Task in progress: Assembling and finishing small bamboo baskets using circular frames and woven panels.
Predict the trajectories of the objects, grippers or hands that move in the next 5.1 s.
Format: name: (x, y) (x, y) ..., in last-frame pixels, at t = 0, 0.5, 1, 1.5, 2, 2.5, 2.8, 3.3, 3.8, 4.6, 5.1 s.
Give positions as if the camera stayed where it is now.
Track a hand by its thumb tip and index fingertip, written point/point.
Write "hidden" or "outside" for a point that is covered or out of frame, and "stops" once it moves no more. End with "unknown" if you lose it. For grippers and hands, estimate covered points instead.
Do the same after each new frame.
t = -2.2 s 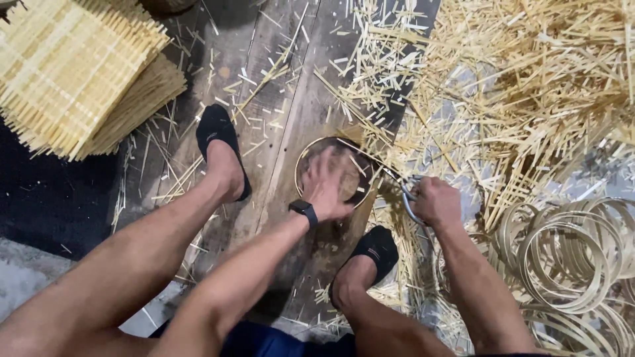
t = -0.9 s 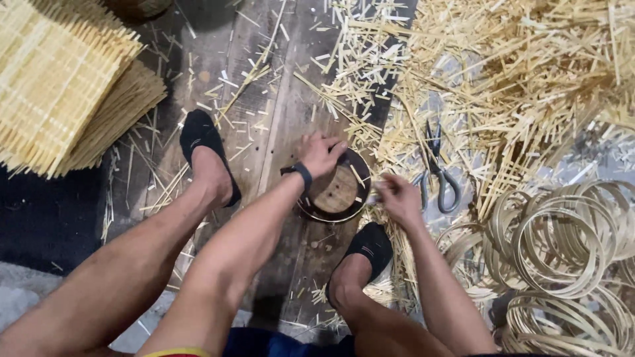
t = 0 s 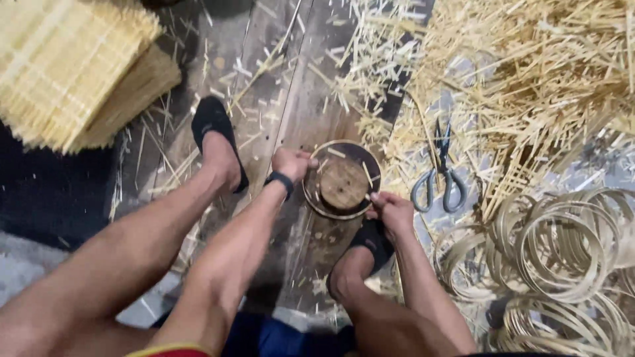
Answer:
round dark wooden mold: (342, 180) (337, 179) (375, 175) (362, 174) (410, 200) (359, 172) (344, 168) (334, 161) hidden hidden hidden
small round bamboo basket: (341, 180) (341, 181) (410, 165) (361, 157) (336, 70) outside outside outside hidden hidden hidden
woven bamboo panel: (65, 64) (65, 64) (65, 64) (65, 64) (65, 64) (65, 64) (12, 91) (21, 38) (355, 151) stops
left hand: (316, 163)/(308, 158) (318, 200)/(319, 201) (357, 168)/(357, 146) (320, 139)/(318, 135) (302, 116)/(305, 101) (335, 156)/(332, 145) (138, 89)/(91, 62) (123, 81)/(118, 91) (324, 161)/(308, 146) (308, 125)/(278, 103) (375, 126)/(357, 89)
right hand: (374, 195)/(373, 195) (360, 208)/(358, 213) (357, 184)/(390, 160) (366, 189)/(373, 182) (431, 213)/(419, 196) (398, 182)/(381, 181) (368, 187)/(365, 186) (377, 173)/(370, 176) (377, 168)/(382, 159) (541, 244)/(544, 249) (535, 253)/(550, 257)

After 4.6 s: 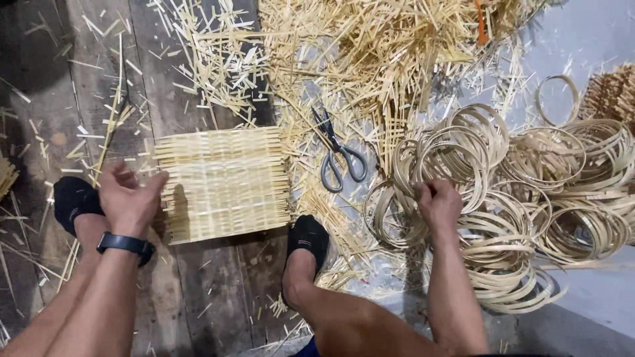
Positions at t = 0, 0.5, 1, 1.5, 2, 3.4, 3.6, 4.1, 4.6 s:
thin bamboo ring: hidden hidden (401, 154) (325, 167) (272, 252) (235, 196) (231, 188) (232, 182) (242, 190)
left hand: (166, 175)/(126, 166) (209, 156)/(174, 129) (336, 158)/(319, 132) (294, 150)/(305, 147) (236, 155)/(253, 197) (184, 185)/(179, 179) (188, 189)/(183, 181) (194, 190)/(186, 189) (199, 197)/(194, 192)
right hand: (420, 187)/(425, 189) (418, 196)/(431, 194) (373, 176)/(387, 192) (316, 201)/(322, 177) (250, 199)/(246, 192) (266, 167)/(272, 165) (266, 171)/(270, 162) (265, 165)/(271, 158) (277, 173)/(280, 168)

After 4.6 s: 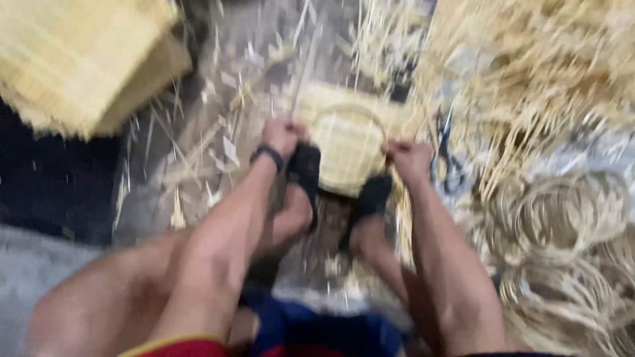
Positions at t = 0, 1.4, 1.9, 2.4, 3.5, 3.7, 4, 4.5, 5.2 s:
metal scissors: (443, 154) (443, 154) (443, 154) (443, 154) (390, 174) (402, 180) (395, 163) (402, 155) (400, 157)
woven bamboo panel: (347, 139) (353, 140) (382, 114) (351, 148) (344, 141) (341, 150) stops
thin bamboo ring: (344, 147) (353, 145) (376, 117) hidden hidden hidden hidden hidden hidden
left hand: (305, 136)/(302, 129) (362, 102)/(358, 105) (356, 122)/(357, 106) (353, 153)/(322, 111) (357, 170)/(352, 120) (353, 179)/(358, 131) (353, 182)/(359, 134) (362, 181)/(350, 124) (338, 186)/(363, 141)
right hand: (385, 147)/(389, 144) (377, 108)/(379, 118) (495, 172)/(487, 168) (488, 197)/(481, 200) (376, 187)/(377, 202) (390, 190)/(410, 187) (400, 177)/(415, 177) (405, 172)/(427, 166) (411, 169)/(424, 164)

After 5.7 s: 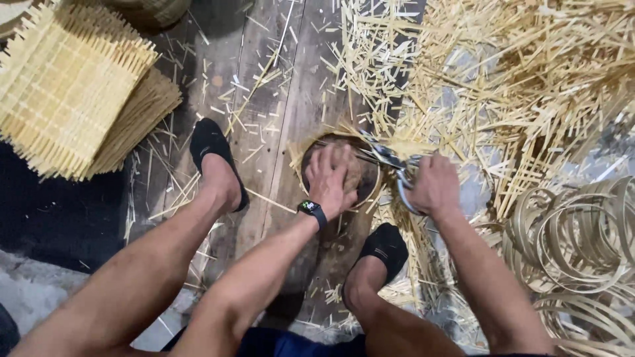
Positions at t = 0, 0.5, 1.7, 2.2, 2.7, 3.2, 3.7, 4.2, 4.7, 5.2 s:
metal scissors: (399, 166) (393, 165) (395, 170) (400, 172) (457, 161) stops
round dark wooden mold: (340, 171) (339, 176) (336, 177) (337, 179) (350, 187) (351, 188) (350, 184) (357, 168) (354, 177) (383, 214)
woven bamboo panel: (340, 171) (339, 176) (335, 178) (338, 178) (353, 188) (356, 188) (354, 185) (360, 170) (347, 171) (313, 210)
thin bamboo ring: hidden hidden (336, 177) (336, 179) (349, 189) (350, 190) (350, 185) (357, 169) (347, 169) (317, 207)
left hand: (354, 197)/(347, 144) (345, 204)/(356, 156) (347, 204)/(363, 162) (339, 210)/(366, 178) (359, 148)/(353, 143) (365, 150)/(356, 149) (321, 173)/(314, 170) (330, 192)/(332, 191) (332, 176)/(333, 162) (281, 200)/(282, 199)
right hand: (401, 178)/(427, 170) (399, 175)/(420, 168) (395, 191)/(422, 175) (408, 183)/(421, 179) (395, 191)/(406, 185) (384, 184)/(386, 187) (383, 199)/(382, 201) (374, 198)/(374, 206) (350, 185)/(355, 179) (407, 206)/(389, 202)

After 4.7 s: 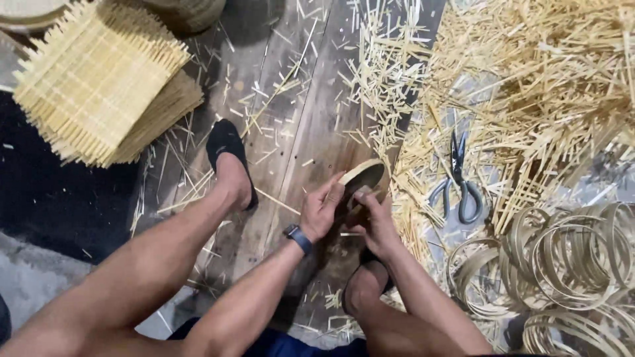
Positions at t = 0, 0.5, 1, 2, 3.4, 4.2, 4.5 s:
round dark wooden mold: (361, 188) (386, 226) (376, 200) (323, 206) hidden hidden hidden
woven bamboo panel: (355, 180) (319, 217) outside hidden hidden hidden hidden
woven bamboo panel: (99, 79) (99, 79) (99, 79) (306, 133) (351, 174) stops
thin bamboo ring: (355, 180) (323, 216) hidden hidden hidden hidden hidden
left hand: (340, 186)/(342, 173) (288, 206)/(289, 206) (356, 176)/(347, 182) (292, 186)/(303, 175) (352, 148)/(338, 119) (361, 158)/(371, 192) (349, 151)/(366, 198)
right hand: (357, 196)/(362, 190) (410, 220)/(393, 215) (403, 202)/(381, 192) (401, 172)/(372, 176) (606, 277)/(613, 279) (364, 201)/(367, 191) (362, 197)/(361, 191)

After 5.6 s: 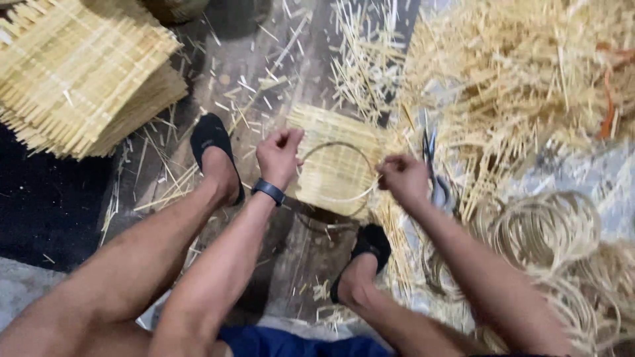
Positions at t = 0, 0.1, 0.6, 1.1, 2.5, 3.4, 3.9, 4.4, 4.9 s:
metal scissors: (431, 174) (431, 174) (431, 174) (431, 174) (431, 174) (430, 183) (443, 195) (385, 195) (380, 184)
woven bamboo panel: (337, 161) (337, 161) (337, 161) (337, 161) (332, 175) (341, 184) (347, 175) (345, 193) (341, 191)
left hand: (297, 129)/(298, 132) (301, 143)/(301, 141) (288, 157)/(288, 155) (287, 166)/(286, 161) (336, 138)/(330, 143) (315, 199)/(315, 173) (352, 200)/(363, 169) (354, 211)/(341, 163) (342, 213)/(349, 164)
right hand: (378, 165)/(383, 163) (375, 171)/(379, 169) (364, 170)/(368, 167) (363, 170)/(367, 168) (353, 138)/(356, 147) (417, 205)/(438, 198) (415, 214)/(414, 216) (394, 219)/(408, 205) (396, 198)/(409, 191)

